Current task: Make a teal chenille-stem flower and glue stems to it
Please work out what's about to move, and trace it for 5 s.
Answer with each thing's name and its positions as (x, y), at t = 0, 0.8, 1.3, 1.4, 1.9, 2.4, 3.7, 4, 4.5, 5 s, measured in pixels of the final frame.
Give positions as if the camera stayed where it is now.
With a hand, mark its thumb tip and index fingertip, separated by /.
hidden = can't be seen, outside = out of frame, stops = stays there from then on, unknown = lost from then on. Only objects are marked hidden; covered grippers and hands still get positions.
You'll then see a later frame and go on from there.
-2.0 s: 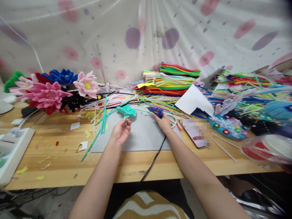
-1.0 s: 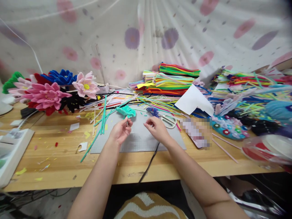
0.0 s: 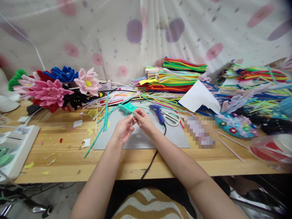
thin wire with teal tip: (132, 119) (131, 116) (132, 115) (130, 117) (130, 118) (134, 111) (134, 115) stops
left hand: (134, 115)/(133, 115) (134, 116)/(131, 116) (133, 115)/(131, 115) (132, 116)/(131, 116) (132, 114)/(133, 115) (135, 109)/(135, 108) (135, 115)/(134, 113) stops
right hand: (134, 113)/(135, 114) (133, 113)/(134, 113) (137, 109)/(135, 110) (139, 109)/(138, 111) (141, 111)/(141, 116) (135, 114)/(135, 113) (135, 115)/(133, 118) stops

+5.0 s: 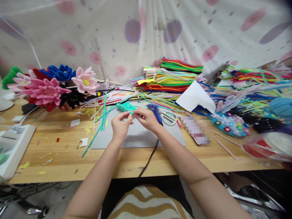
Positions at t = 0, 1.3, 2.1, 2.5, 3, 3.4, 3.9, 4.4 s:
left hand: (133, 114)/(132, 112) (138, 112)/(137, 113) (135, 114)/(133, 115) (135, 114)/(133, 116) (132, 110)/(130, 111) (130, 111)/(130, 110) (131, 110)/(126, 116) (127, 108)/(123, 111)

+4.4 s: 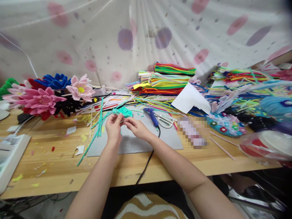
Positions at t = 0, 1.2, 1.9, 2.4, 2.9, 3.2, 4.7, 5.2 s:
teal chenille flower: (123, 112) hidden (113, 123) (117, 123) (117, 122) (114, 118) (117, 123) (118, 123)
thin wire with teal tip: (122, 120) (137, 99) (127, 99) (121, 104) (114, 105) (120, 106) hidden hidden
right hand: (125, 123)/(125, 126) (134, 101)/(134, 104) (124, 100)/(125, 104) (119, 99)/(122, 105) (115, 110)/(116, 113) (117, 109)/(117, 106) (118, 119)/(119, 117) (119, 121)/(119, 120)

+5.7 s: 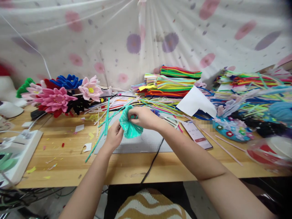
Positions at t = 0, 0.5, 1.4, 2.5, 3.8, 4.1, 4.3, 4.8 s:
teal chenille flower: (129, 124) (130, 122) (129, 125) (122, 116) (124, 125) (125, 119) (119, 116) (116, 112)
thin wire with teal tip: hidden hidden hidden hidden (137, 115) (143, 105) (153, 99) (132, 117)
left hand: (124, 126)/(128, 126) (125, 125)/(126, 121) (127, 126)/(127, 123) (124, 119)/(121, 124) (120, 129)/(119, 129) (122, 124)/(120, 128) (117, 121)/(115, 125) (122, 123)/(120, 120)
right hand: (132, 120)/(129, 120) (130, 120)/(127, 118) (131, 121)/(130, 121) (138, 107)/(136, 105) (138, 116)/(137, 117) (144, 105)/(145, 106) (157, 89)/(160, 91) (132, 118)/(133, 118)

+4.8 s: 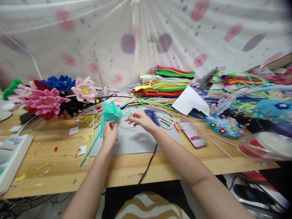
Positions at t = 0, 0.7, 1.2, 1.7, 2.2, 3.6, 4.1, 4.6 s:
teal chenille flower: (111, 113) (107, 117) stops
thin wire with teal tip: (128, 117) (131, 138) (125, 140) (129, 134) (130, 137) (128, 129) (124, 125) (120, 124)
left hand: (118, 123)/(116, 121) (132, 125)/(131, 126) (129, 123)/(131, 123) (131, 124)/(130, 125) (130, 125)/(131, 124) (128, 122)/(127, 123) (123, 119)/(124, 119) (109, 119)/(109, 120)
right hand: (128, 118)/(129, 118) (129, 122)/(128, 120) (129, 120)/(129, 119) (128, 121)/(128, 120) (127, 121)/(127, 120) (135, 128)/(131, 123) (129, 121)/(127, 122) (129, 129)/(129, 128)

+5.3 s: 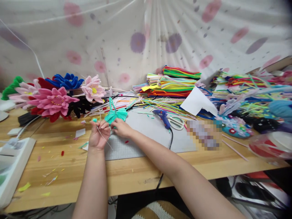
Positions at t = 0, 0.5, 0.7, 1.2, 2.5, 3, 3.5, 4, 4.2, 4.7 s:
thin wire with teal tip: (103, 135) (123, 139) (122, 141) (131, 140) (135, 143) (134, 148) (131, 151) (129, 151) (129, 152) (131, 138)
teal chenille stem: (112, 109) (122, 98) (137, 82) (139, 123) (144, 128) (144, 129) stops
teal chenille stem: hidden (108, 113) (115, 107) stops
left hand: (91, 119)/(97, 126) (121, 120)/(122, 121) (124, 123)/(125, 123) (131, 125)/(133, 126) (140, 127)/(140, 129) (142, 129)/(140, 132) (138, 129)/(140, 131) (136, 127)/(137, 129) (136, 126)/(137, 129) (134, 125)/(134, 124)
right hand: (112, 129)/(112, 129) (133, 74)/(132, 74) (137, 81)/(136, 84) (136, 123)/(136, 124) (140, 125)/(139, 126) (139, 127)/(139, 128) (139, 126)/(139, 126) (140, 127)/(140, 126) (140, 126)/(138, 127) (140, 129)/(139, 128)

